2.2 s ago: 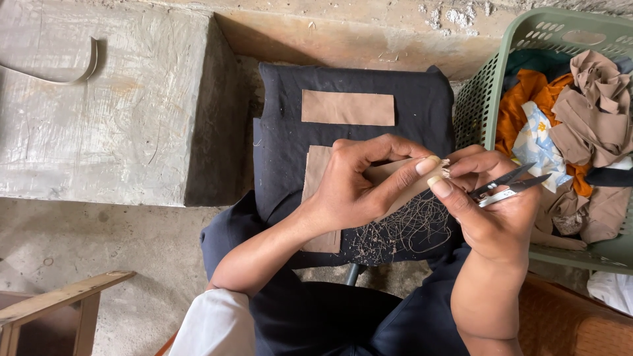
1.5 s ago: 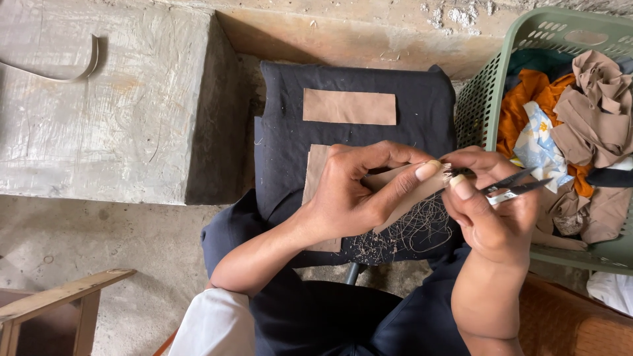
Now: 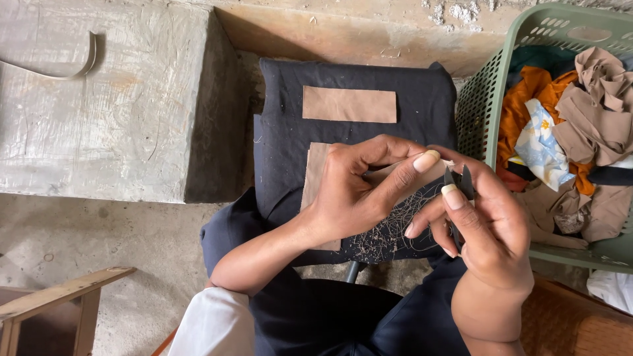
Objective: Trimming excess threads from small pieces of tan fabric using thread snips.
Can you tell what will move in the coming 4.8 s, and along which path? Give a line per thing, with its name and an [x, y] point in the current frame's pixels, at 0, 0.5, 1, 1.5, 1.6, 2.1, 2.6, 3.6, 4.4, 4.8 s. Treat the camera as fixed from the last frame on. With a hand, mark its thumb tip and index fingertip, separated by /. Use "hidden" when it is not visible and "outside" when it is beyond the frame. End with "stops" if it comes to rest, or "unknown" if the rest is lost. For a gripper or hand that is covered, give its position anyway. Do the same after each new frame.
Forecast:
tan fabric piece with frayed edge: [408, 180] [408, 181] [408, 183] [408, 188] [408, 191] [411, 190] [410, 204] [408, 199] [402, 197] [416, 167]
thread snips with black blades: [459, 193] [458, 191] [459, 191] [461, 188] [462, 188] [487, 191] [506, 196] [532, 186] [525, 189] [517, 190]
left hand: [427, 162]/[437, 161] [426, 165]/[432, 161] [425, 170]/[434, 158] [421, 177]/[437, 164] [425, 183]/[440, 166] [426, 176]/[436, 164] [434, 190]/[441, 166] [430, 179]/[433, 173] [426, 171]/[431, 165] [429, 178]/[428, 129]
right hand: [450, 191]/[431, 151] [448, 193]/[429, 162] [451, 192]/[428, 165] [452, 189]/[428, 166] [454, 189]/[432, 156] [483, 183]/[451, 160] [464, 185]/[454, 180] [503, 170]/[491, 215] [474, 178]/[483, 163] [456, 179]/[481, 161]

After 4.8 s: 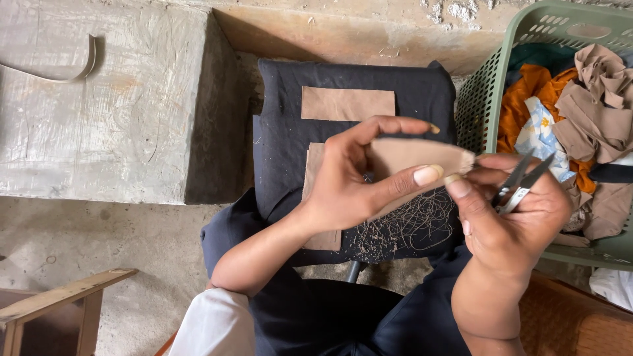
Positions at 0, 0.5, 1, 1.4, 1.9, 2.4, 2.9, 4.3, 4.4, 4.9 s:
tan fabric piece with frayed edge: [413, 166] [439, 170] [392, 144] [404, 149] [408, 151] [400, 152] [406, 159] stops
thread snips with black blades: [515, 188] [539, 172] [487, 185] [509, 180] [525, 176] [514, 190] [519, 204] [527, 204] [524, 203] [516, 204]
left hand: [426, 177]/[425, 128] [444, 169]/[416, 179] [403, 132]/[385, 147] [393, 131]/[412, 138] [425, 169]/[402, 163] [416, 197]/[410, 137] [432, 193]/[378, 185] [432, 191]/[400, 179] [430, 193]/[409, 160] [429, 195]/[407, 160]
right hand: [453, 177]/[478, 159] [504, 155]/[496, 157] [425, 203]/[457, 189] [440, 180]/[472, 182] [479, 169]/[484, 172] [479, 195]/[468, 178] [467, 191]/[458, 182] [476, 180]/[467, 178] [472, 184]/[463, 176] [463, 185]/[458, 188]

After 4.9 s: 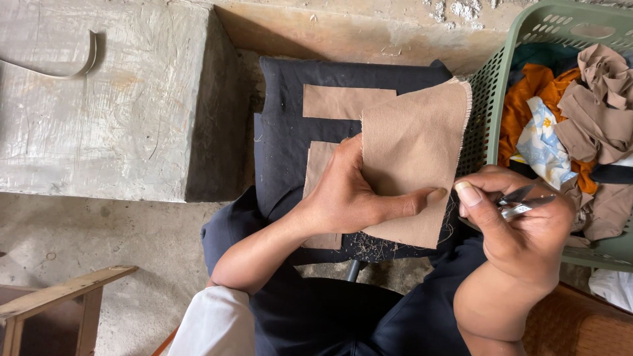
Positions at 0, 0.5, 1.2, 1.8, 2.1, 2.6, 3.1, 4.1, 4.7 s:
tan fabric piece with frayed edge: [411, 161] [418, 159] [411, 155] [418, 159] [410, 153] [419, 146] [406, 164] [382, 142] [372, 142]
thread snips with black blades: [519, 205] [515, 202] [526, 203] [510, 203] [500, 208] [548, 196] [544, 198] [524, 186] [454, 198]
left hand: [433, 195]/[411, 159] [436, 202]/[421, 157] [429, 167]/[419, 175] [441, 190]/[398, 201] [420, 147]/[391, 174] [422, 159]/[394, 182] [411, 129]/[403, 137] [367, 94]/[368, 108] [351, 82]/[363, 98]
right hand: [466, 185]/[461, 188] [464, 191]/[467, 181] [466, 180]/[470, 186] [453, 189]/[459, 197] [437, 193]/[446, 207] [483, 176]/[488, 193] [483, 181]/[483, 190] [458, 191]/[473, 156] [407, 197]/[407, 198]

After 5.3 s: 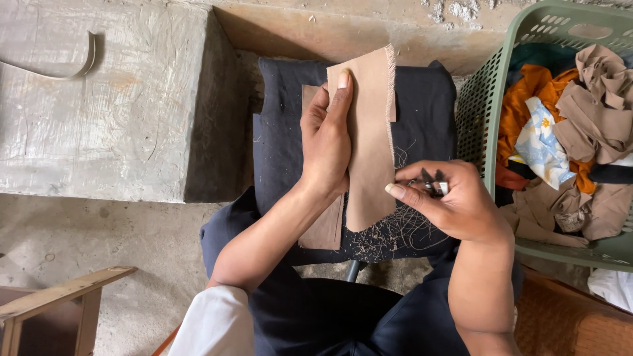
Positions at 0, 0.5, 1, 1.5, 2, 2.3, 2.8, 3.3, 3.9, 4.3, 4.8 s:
tan fabric piece with frayed edge: [368, 138] [398, 128] [386, 116] [380, 117] [379, 117] [382, 118] [379, 115] [385, 119] [407, 137] [392, 127] [393, 128]
thread snips with black blades: [433, 185] [482, 172] [483, 187] [482, 175] [497, 182] [483, 178] [507, 179] [497, 169] [579, 170] [620, 165] [475, 192]
left hand: [342, 72]/[355, 88] [394, 103]/[384, 114] [400, 118]/[376, 134] [395, 116]/[381, 124] [392, 117]/[376, 127] [397, 118]/[382, 124] [392, 114]/[381, 120] [401, 118]/[369, 140] [418, 138]/[417, 121] [407, 124]/[389, 135] [407, 125]/[376, 141]
right hand: [395, 189]/[387, 181] [429, 161]/[432, 157] [436, 171]/[438, 177] [435, 178]/[437, 136] [443, 164]/[439, 175] [436, 175]/[430, 159] [454, 161]/[452, 168] [455, 161]/[472, 128] [527, 141]/[523, 143] [577, 133]/[583, 134] [427, 185]/[424, 181]

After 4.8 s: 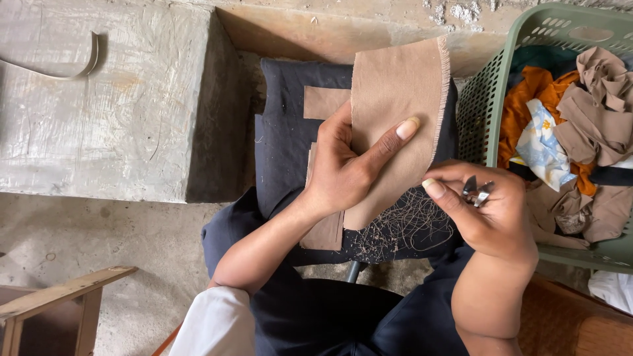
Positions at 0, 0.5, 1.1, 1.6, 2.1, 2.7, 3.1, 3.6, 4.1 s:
tan fabric piece with frayed edge: [396, 129] [395, 128] [409, 135] [406, 133] [410, 148] [397, 160] [380, 143] [370, 134] [398, 139]
thread snips with black blades: [477, 193] [486, 194] [611, 181] [608, 178] [597, 171] [607, 177] [608, 184] [453, 207] [491, 188]
left hand: [410, 127]/[379, 142] [411, 126]/[385, 139] [405, 131]/[406, 89] [410, 137]/[381, 163] [413, 143]/[421, 134] [410, 118]/[378, 151] [385, 94]/[381, 118] [362, 81]/[366, 107] [360, 84]/[396, 77]
right hand: [429, 186]/[426, 182] [439, 178]/[430, 181] [604, 140]/[586, 142] [566, 148]/[556, 152] [563, 173]/[555, 165] [584, 175]/[579, 166] [537, 169]/[538, 153] [403, 224]/[406, 200] [435, 180]/[436, 179]

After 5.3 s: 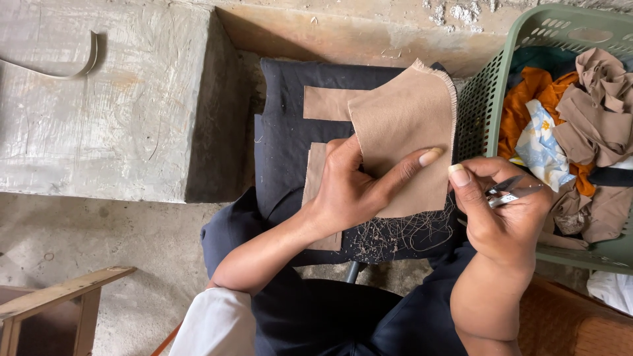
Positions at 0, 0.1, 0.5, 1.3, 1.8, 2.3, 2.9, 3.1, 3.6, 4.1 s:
tan fabric piece with frayed edge: [408, 143] [408, 143] [410, 138] [431, 173] [411, 153] [409, 148] [414, 166] [412, 160] [425, 180] [407, 168]
thread snips with black blades: [505, 193] [506, 191] [565, 181] [578, 180] [592, 192] [609, 186] [513, 173] [535, 182] [528, 177] [557, 183]
left hand: [429, 159]/[376, 178] [429, 159]/[371, 177] [427, 160]/[379, 172] [436, 142]/[379, 162] [407, 112]/[371, 150] [409, 127]/[420, 135] [410, 154]/[423, 151] [399, 156]/[383, 162] [442, 150]/[424, 167] [420, 127]/[415, 139]
right hand: [458, 166]/[456, 173] [459, 166]/[456, 174] [517, 152]/[511, 162] [548, 161]/[533, 174] [622, 163]/[604, 163] outside/[622, 162] [462, 179]/[462, 143] [477, 175]/[476, 171] [472, 169]/[468, 170] [485, 169]/[489, 177]

